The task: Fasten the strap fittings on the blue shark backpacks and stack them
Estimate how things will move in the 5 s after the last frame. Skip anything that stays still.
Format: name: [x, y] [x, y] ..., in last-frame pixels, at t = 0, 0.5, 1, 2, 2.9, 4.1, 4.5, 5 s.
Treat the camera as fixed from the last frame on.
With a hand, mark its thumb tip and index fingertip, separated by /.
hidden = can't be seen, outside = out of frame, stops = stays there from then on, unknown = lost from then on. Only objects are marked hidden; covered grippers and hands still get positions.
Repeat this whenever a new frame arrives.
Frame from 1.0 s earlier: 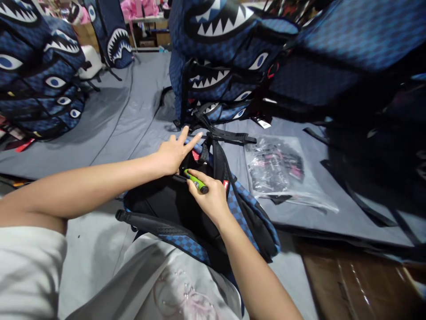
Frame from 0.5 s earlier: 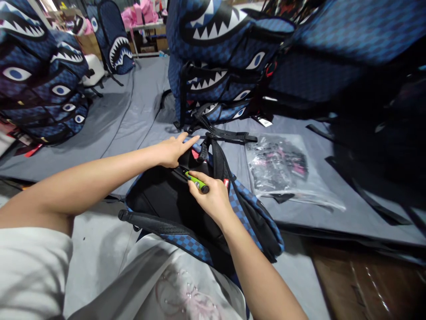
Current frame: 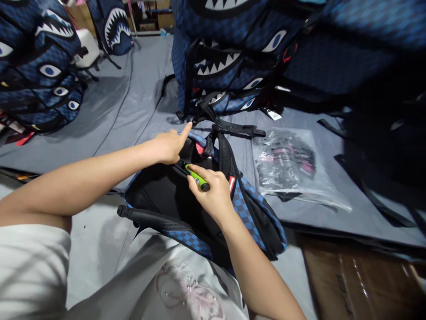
blue checkered shark backpack: [200, 204] [195, 201] [194, 200] [191, 203] [184, 198] [191, 200] [193, 214] [190, 201]
green pen-shaped tool: [198, 179] [195, 173] [198, 173] [195, 173] [326, 220] [357, 218] [288, 214] [225, 166]
black and pink card: hidden hidden hidden hidden hidden [302, 200] [233, 188] [206, 158]
left hand: [179, 159]/[190, 124] [178, 156]/[191, 125] [177, 155]/[190, 125] [179, 155]/[190, 126] [180, 153]/[188, 125] [193, 150]/[197, 125] [226, 192]/[221, 196] [164, 166]/[158, 148]
right hand: [190, 177]/[187, 168] [188, 170]/[185, 164] [187, 171]/[184, 164] [187, 172]/[182, 163] [315, 210]/[304, 195] [313, 200]/[310, 204] [243, 201]/[241, 194] [224, 167]/[213, 161]

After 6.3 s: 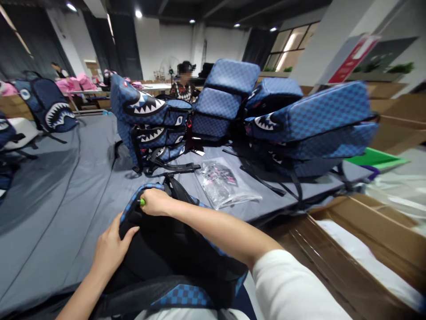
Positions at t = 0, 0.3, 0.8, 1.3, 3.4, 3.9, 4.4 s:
blue checkered shark backpack: [173, 253] [173, 254] [173, 251] [174, 248] [148, 71] [142, 70] [136, 69]
green pen-shaped tool: [142, 203] [144, 203] [153, 207] [152, 209] hidden hidden [168, 101]
left hand: [134, 224]/[127, 213] [136, 225]/[128, 213] [137, 226]/[129, 213] [137, 227]/[129, 213] [123, 86]/[124, 70] [104, 155]/[90, 144] [150, 84]/[136, 61]

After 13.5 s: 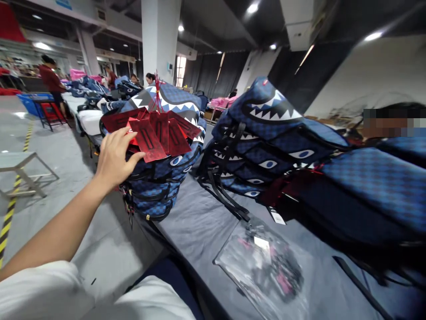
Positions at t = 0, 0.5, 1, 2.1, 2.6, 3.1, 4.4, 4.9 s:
green pen-shaped tool: hidden hidden outside hidden hidden [278, 314] [292, 279] hidden
clear plastic bag of cards: [266, 265] [266, 265] [266, 265] [266, 265] [266, 265] [270, 264] outside outside
bunch of red hang tags: [152, 132] [188, 136] [227, 141] [202, 199] [201, 191] stops
blue checkered shark backpack: [166, 124] [166, 124] [166, 124] [166, 124] [166, 124] [167, 132] hidden [235, 300]

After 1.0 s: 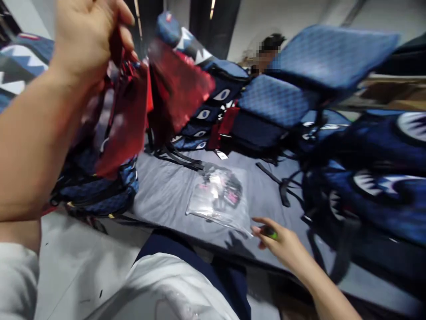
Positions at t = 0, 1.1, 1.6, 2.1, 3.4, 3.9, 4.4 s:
green pen-shaped tool: [270, 233] hidden hidden [234, 220] [235, 194] hidden hidden
clear plastic bag of cards: [218, 196] [218, 196] [218, 196] [225, 191] [274, 196] stops
bunch of red hang tags: [143, 102] [165, 170] [158, 164] stops
blue checkered shark backpack: [27, 76] [27, 76] [27, 76] [50, 113] hidden [177, 248] [196, 213]
left hand: outside/[131, 24] [160, 151]/[155, 151] [160, 149]/[157, 147] [113, 142]/[90, 119] unknown

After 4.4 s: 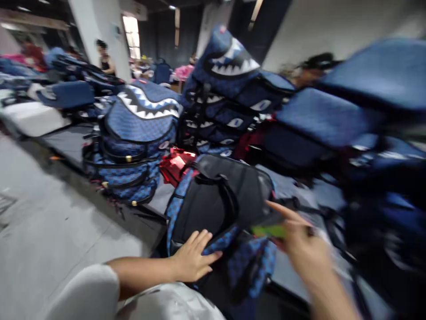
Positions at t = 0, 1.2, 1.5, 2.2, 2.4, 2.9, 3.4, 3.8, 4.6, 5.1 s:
green pen-shaped tool: hidden [255, 267] [250, 276] [264, 277] [303, 271] [287, 252] [282, 249] [282, 252] [288, 245] [288, 244]
blue checkered shark backpack: [220, 218] [213, 232] [211, 221] [208, 217] [206, 213] [205, 214] [203, 213] [200, 211] stops
left hand: [210, 275]/[221, 257] [273, 216]/[267, 206] [272, 234]/[268, 223] [261, 217]/[258, 203] [254, 230]/[257, 220] [252, 230]/[251, 225] [253, 229]/[250, 224] stops
right hand: [265, 221]/[260, 207] [249, 264]/[247, 252] [249, 276]/[246, 262] [261, 268]/[261, 259] [284, 250]/[285, 249] [273, 235]/[270, 239] [270, 236]/[268, 239] [270, 237]/[267, 238] [272, 231]/[266, 235] [271, 232]/[266, 235]

